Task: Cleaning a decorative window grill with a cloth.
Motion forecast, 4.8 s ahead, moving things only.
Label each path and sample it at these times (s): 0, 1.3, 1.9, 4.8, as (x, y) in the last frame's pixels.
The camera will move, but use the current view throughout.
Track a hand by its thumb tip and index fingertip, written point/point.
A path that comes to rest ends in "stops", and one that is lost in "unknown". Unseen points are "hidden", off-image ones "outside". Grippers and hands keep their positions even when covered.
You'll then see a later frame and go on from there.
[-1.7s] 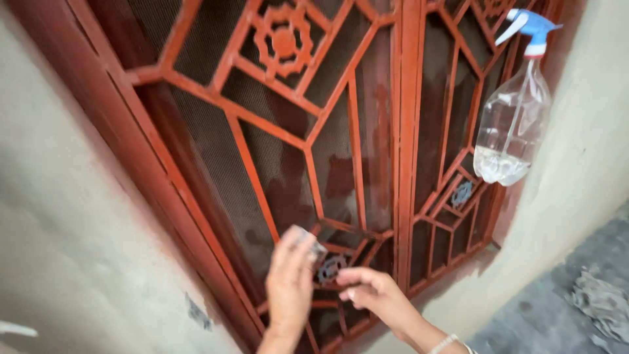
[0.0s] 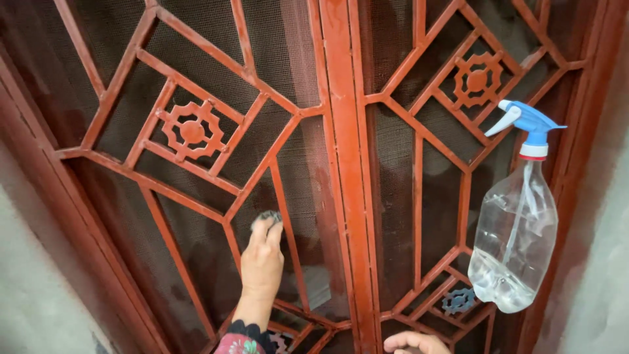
small grey cleaning cloth: (268, 219) (329, 167) (386, 96) outside
left hand: (272, 237)/(279, 221) (332, 183)/(341, 166) (381, 123)/(392, 95) outside
right hand: (396, 349)/(389, 345) (419, 196)/(427, 166) (428, 183)/(438, 153) unknown

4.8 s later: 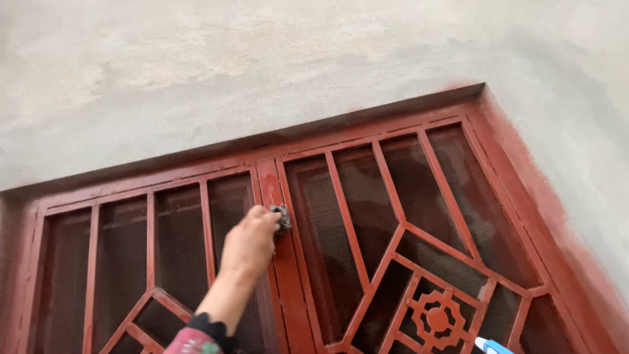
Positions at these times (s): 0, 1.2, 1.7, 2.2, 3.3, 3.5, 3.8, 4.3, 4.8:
small grey cleaning cloth: (280, 218) (249, 141) (219, 162) (222, 219) (235, 320) (260, 332) (269, 347) (263, 345) (319, 262)
left hand: (266, 224)/(274, 215) (245, 153)/(249, 150) (213, 165)/(220, 159) (217, 221)/(225, 218) (231, 320)/(237, 321) (256, 335)/(258, 336) (264, 343)/(263, 341) (258, 343)/(258, 337) (315, 254)/(309, 246)

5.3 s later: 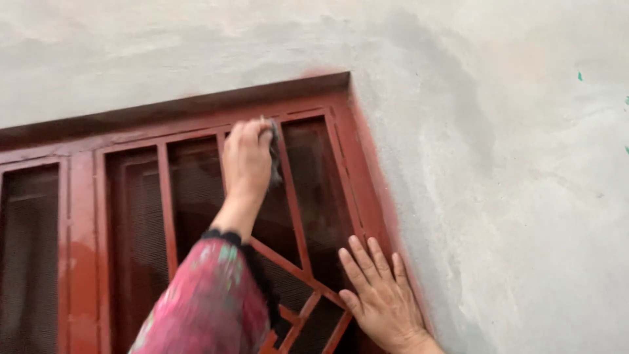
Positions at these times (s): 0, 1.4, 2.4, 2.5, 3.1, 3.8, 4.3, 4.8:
small grey cleaning cloth: (272, 143) (322, 237) (247, 140) (244, 142) (245, 169) (245, 201) (257, 241) (205, 193)
left hand: (269, 132)/(267, 126) (313, 253)/(323, 238) (248, 143)/(247, 138) (244, 143)/(241, 139) (230, 151)/(229, 143) (245, 206)/(240, 201) (258, 245)/(250, 244) (210, 204)/(194, 192)
right hand: (340, 291)/(344, 249) (360, 314)/(357, 273) (364, 308)/(361, 271) (362, 308)/(360, 272) (360, 307)/(356, 272) (366, 322)/(362, 285) (373, 333)/(368, 294) (376, 330)/(372, 293)

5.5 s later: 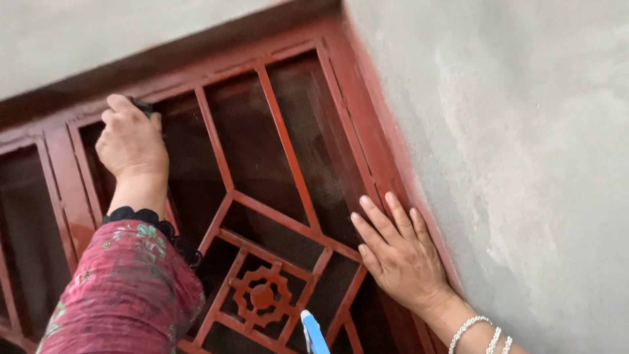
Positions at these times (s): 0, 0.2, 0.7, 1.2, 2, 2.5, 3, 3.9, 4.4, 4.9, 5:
small grey cleaning cloth: (143, 107) (140, 107) (152, 137) (181, 201) (206, 288) (238, 223) (235, 244) hidden hidden hidden hidden
left hand: (158, 116)/(120, 109) (155, 117)/(116, 110) (159, 146)/(133, 139) (189, 208)/(165, 203) (211, 295)/(201, 289) (239, 230)/(234, 224) (235, 239)/(227, 236) (263, 265)/(255, 263) (317, 295)/(313, 299) (310, 298)/(308, 296) (294, 289)/(291, 287)
right hand: (362, 248)/(356, 217) (363, 246)/(356, 215) (370, 255)/(366, 222) (384, 265)/(377, 230) (395, 275)/(387, 240) (392, 279)/(385, 244) (391, 283)/(384, 247) (390, 288)/(381, 251) (394, 290)/(385, 254) stops

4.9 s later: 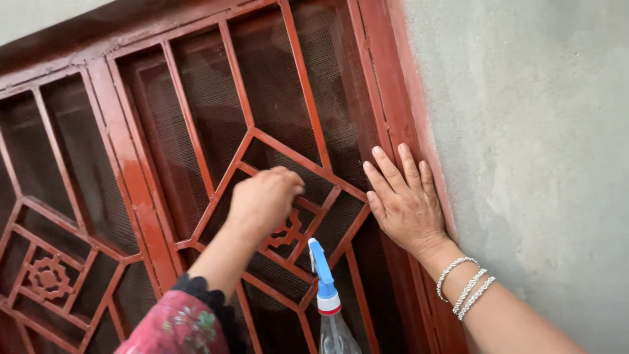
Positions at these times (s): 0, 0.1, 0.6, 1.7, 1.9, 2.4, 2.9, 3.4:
small grey cleaning cloth: hidden hidden hidden (304, 149) (308, 152) (289, 139) (314, 154) (316, 172)
left hand: (300, 190)/(299, 189) (288, 182)/(286, 182) (273, 170)/(273, 172) (314, 156)/(313, 148) (303, 159)/(312, 153) (270, 142)/(287, 140) (298, 156)/(308, 148) (323, 183)/(322, 176)

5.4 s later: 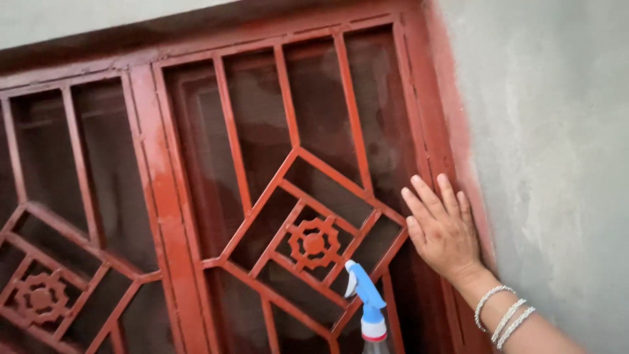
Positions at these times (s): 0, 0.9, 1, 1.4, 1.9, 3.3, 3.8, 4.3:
small grey cleaning cloth: hidden (304, 205) (301, 206) (287, 229) (277, 249) (261, 207) (246, 238) (218, 94)
right hand: (410, 220)/(407, 191) (417, 213)/(412, 187) (417, 214)/(412, 187) (420, 214)/(415, 187) (421, 213)/(417, 186) (429, 213)/(424, 187) stops

